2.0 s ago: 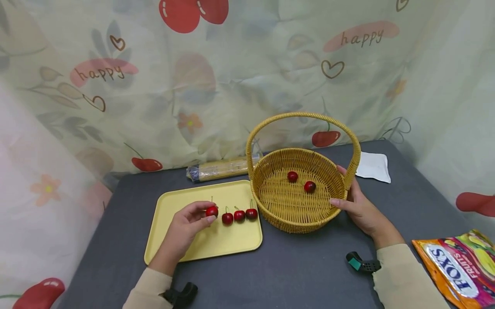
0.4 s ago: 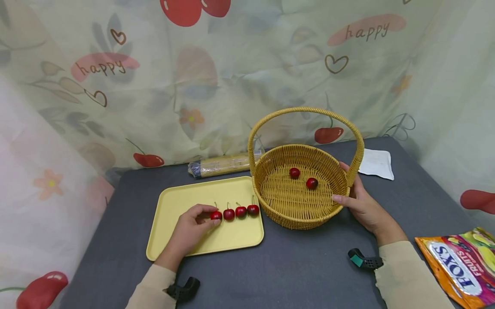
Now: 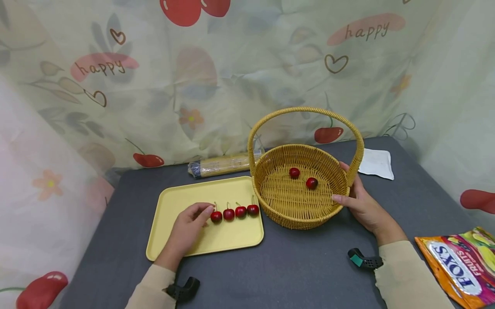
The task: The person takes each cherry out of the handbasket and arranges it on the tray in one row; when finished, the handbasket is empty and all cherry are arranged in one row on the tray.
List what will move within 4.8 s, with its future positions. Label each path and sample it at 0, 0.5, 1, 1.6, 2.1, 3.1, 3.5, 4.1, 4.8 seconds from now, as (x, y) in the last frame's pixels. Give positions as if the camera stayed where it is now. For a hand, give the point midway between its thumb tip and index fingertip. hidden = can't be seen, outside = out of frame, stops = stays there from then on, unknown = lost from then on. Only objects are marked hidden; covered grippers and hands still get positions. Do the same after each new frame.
red cherry: (312, 184) (312, 184) (312, 184) (312, 184) (312, 184) (312, 182) (310, 191) (311, 174) (288, 170)
left hand: (215, 205) (201, 194) (214, 187) (250, 169) (281, 161) (317, 176) (313, 192) (316, 173) (289, 162)

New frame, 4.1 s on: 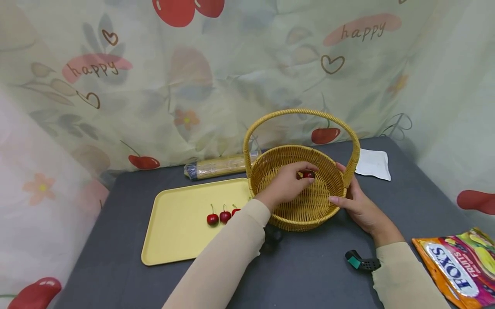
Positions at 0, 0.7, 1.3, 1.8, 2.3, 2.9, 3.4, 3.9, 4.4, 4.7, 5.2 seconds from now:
red cherry: (308, 175) (284, 172) (246, 188) (222, 199) (202, 205) (197, 215) (199, 220) stops
left hand: (313, 174) (285, 164) (250, 183) (226, 195) (207, 202) (202, 211) (204, 214) (204, 214) (203, 212) (197, 206) (187, 196)

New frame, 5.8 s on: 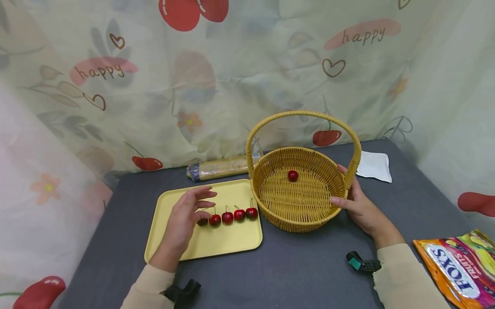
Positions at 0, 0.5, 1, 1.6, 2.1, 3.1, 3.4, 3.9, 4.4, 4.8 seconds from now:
red cherry: (292, 176) (292, 176) (292, 176) (292, 176) (292, 176) (294, 181) (294, 180) (294, 168) (289, 167) (285, 165)
left hand: (205, 187) (228, 178) (259, 166) (280, 151) (286, 146) (296, 184) (297, 180) (296, 168) (293, 159) (290, 164)

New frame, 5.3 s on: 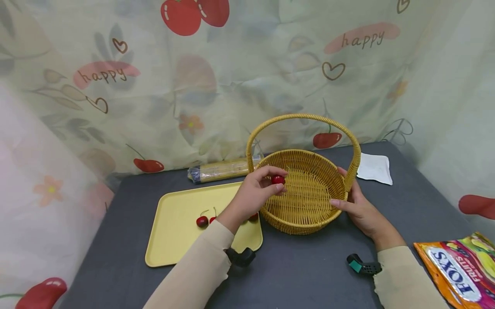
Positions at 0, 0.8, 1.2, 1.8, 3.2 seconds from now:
red cherry: (278, 180) (249, 202) (226, 206) (194, 208) (189, 224)
left hand: (284, 179) (253, 199) (229, 203) (199, 205) (195, 216)

